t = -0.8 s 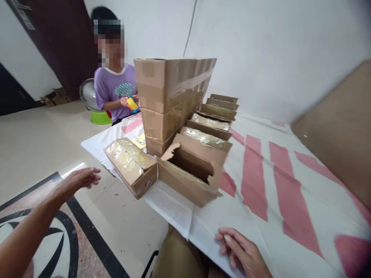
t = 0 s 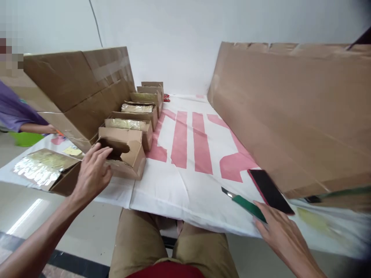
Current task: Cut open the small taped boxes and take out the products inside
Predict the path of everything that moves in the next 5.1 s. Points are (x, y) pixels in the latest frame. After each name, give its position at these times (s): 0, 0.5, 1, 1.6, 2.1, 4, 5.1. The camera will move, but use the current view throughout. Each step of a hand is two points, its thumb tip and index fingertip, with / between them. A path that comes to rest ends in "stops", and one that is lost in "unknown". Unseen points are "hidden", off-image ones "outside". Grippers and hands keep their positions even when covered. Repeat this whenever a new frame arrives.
empty open cardboard box: (119, 154) (131, 165) (133, 165) (139, 183) (120, 160) (122, 135) (122, 135)
small taped cardboard box: (48, 171) (48, 171) (48, 171) (48, 171) (48, 171) (49, 175) (169, 180)
green utility knife: (246, 205) hidden hidden (233, 198) stops
left hand: (110, 165)/(114, 152) (125, 182)/(133, 181) (110, 194)/(92, 183) (114, 190)/(109, 182) (124, 179)/(103, 172) (7, 169)/(11, 170) (141, 169)/(132, 156)

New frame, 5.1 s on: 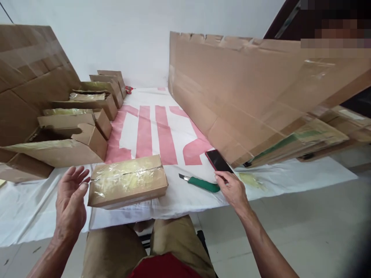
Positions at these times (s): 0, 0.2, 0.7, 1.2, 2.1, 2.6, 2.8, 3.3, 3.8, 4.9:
small taped cardboard box: (129, 182) (130, 181) (135, 178) (132, 177) (133, 177) (127, 179) (129, 178) (134, 177) (137, 177) (137, 176)
green utility knife: (200, 183) (198, 182) (206, 168) (179, 151) (140, 162) (128, 168) (127, 168) (137, 167) (160, 161) hidden
left hand: (85, 182)/(75, 168) (96, 178)/(88, 163) (85, 175)/(90, 161) (93, 180)/(96, 167) (98, 188)/(92, 167) (99, 188)/(86, 166) (101, 188)/(87, 167) (102, 190)/(90, 169) (102, 191)/(90, 169) (102, 191)/(93, 170)
right hand: (215, 176)/(211, 175) (205, 180)/(202, 176) (202, 174)/(200, 171) (168, 148)/(171, 158) (127, 169)/(131, 167) (122, 170)/(127, 170) (126, 168)/(128, 168) (141, 165)/(142, 166) (161, 162)/(164, 162) unknown

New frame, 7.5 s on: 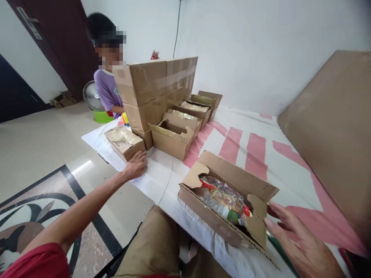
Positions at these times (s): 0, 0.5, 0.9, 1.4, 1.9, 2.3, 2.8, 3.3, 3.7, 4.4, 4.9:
small taped cardboard box: (225, 201) (222, 197) (214, 203) (213, 201) (225, 207) (230, 212) stops
red and clear rice cracker bag: (224, 199) (224, 199) (224, 199) (215, 196) (286, 171) (247, 225) (306, 223) (277, 165) (161, 127) (159, 148) (163, 146)
left hand: (143, 166)/(146, 166) (205, 190)/(214, 199) (190, 194)/(190, 191) (186, 190)/(185, 184) (191, 190)/(191, 186) (159, 181)/(190, 183) (211, 195)/(219, 169) (187, 140)/(176, 103) (152, 151)/(144, 145) (163, 156)/(149, 147) (170, 155)/(160, 142)
right hand: (260, 213)/(259, 201) (242, 215)/(232, 213) (274, 245)/(272, 251) (237, 207)/(241, 208) (356, 181)/(359, 175) outside outside (312, 195)/(296, 167) (173, 132)/(174, 123) (179, 149)/(183, 153) (182, 143)/(185, 149)

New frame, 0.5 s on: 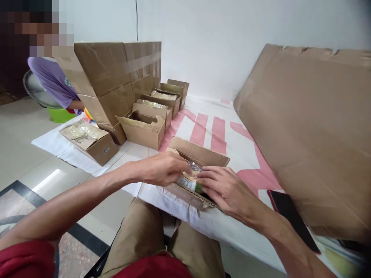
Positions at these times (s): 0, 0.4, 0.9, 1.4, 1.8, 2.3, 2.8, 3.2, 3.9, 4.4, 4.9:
small taped cardboard box: (194, 175) (189, 181) (188, 180) (196, 182) (201, 185) stops
red and clear rice cracker bag: (191, 177) (191, 177) (185, 174) (219, 138) (188, 186) (223, 173) (202, 131) (126, 116) (132, 140) (135, 138) (136, 140)
left hand: (175, 171)/(184, 176) (165, 178)/(165, 175) (161, 175)/(160, 170) (162, 173)/(163, 169) (121, 169)/(157, 166) (170, 171)/(180, 148) (135, 122)/(129, 87) (121, 144)/(115, 140) (139, 148)/(124, 142) (146, 146)/(134, 135) (141, 153)/(129, 138)
right hand: (206, 184)/(199, 184) (230, 200)/(229, 205) (204, 180)/(208, 179) (264, 138)/(266, 133) (227, 246)/(200, 238) (286, 213)/(279, 157) (233, 152)/(229, 133) (141, 121)/(141, 112) (153, 138)/(157, 141) (155, 132)/(159, 138) (250, 179)/(247, 167)

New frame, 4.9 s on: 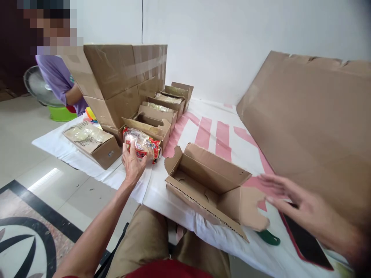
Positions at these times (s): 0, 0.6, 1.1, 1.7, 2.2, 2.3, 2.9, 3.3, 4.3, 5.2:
small taped cardboard box: (209, 189) (208, 190) (132, 158) (136, 153) (144, 140) (148, 136) (155, 129) (149, 131) stops
small taped box with torn top: (93, 144) (93, 144) (93, 144) (93, 144) (93, 144) (93, 144) (93, 144) (93, 144) (106, 157) (186, 189)
green utility knife: (267, 236) (267, 236) (267, 236) (267, 236) (267, 236) (267, 236) (267, 236) (267, 236) hidden (239, 210)
red and clear rice cracker bag: (142, 145) (178, 129) stops
left hand: (145, 157)/(134, 142) (178, 187)/(172, 166) (111, 168)/(97, 161) (142, 172)/(120, 161) (151, 154)/(133, 145) (153, 150)/(135, 141) (159, 140)/(144, 131) (97, 157)/(85, 142) (77, 151)/(72, 149) (159, 192)/(153, 181)
right hand: (262, 191)/(257, 177) (223, 220)/(241, 183) (152, 182)/(164, 145) (153, 174)/(163, 146) (161, 155)/(169, 137) (164, 150)/(170, 135) (168, 137)/(171, 128) (166, 148)/(171, 140) (113, 164)/(121, 149) (242, 215)/(240, 207)

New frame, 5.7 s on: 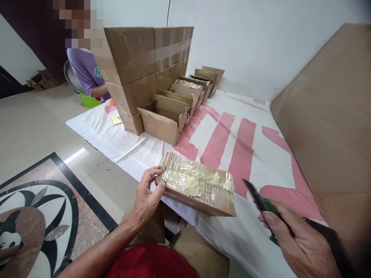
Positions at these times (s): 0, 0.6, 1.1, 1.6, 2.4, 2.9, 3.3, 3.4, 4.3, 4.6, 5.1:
small taped box with torn top: (197, 184) (191, 182) (192, 183) (196, 186) (204, 192) (204, 194) (205, 196) (206, 193) (211, 199) (208, 196) (208, 198)
green utility knife: (267, 209) (194, 171) (191, 172) (205, 180) (221, 190) (226, 196) (272, 205) (294, 210) hidden hidden hidden
left hand: (163, 181)/(162, 174) (161, 172)/(162, 175) (160, 174)/(161, 176) (161, 175)/(162, 177) (184, 183)/(197, 177) (187, 185)/(197, 180) (184, 184)/(194, 180) (187, 185)/(197, 183) (197, 196)/(206, 194) (196, 190)/(203, 193) (193, 191)/(202, 187)
right hand: (264, 210)/(256, 204) (197, 171)/(191, 168) (194, 174)/(193, 176) (211, 182)/(219, 190) (234, 194)/(232, 201) (233, 197)/(234, 203) unknown

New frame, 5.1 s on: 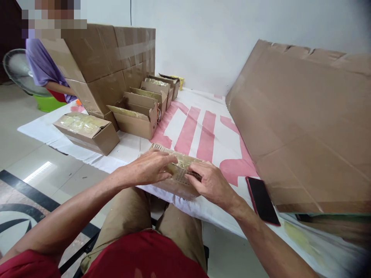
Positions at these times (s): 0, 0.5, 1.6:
left hand: (166, 169)/(173, 164) (152, 190)/(159, 190) (140, 161)/(144, 159)
right hand: (189, 174)/(192, 180) (191, 193)/(188, 190) (190, 144)/(193, 152)

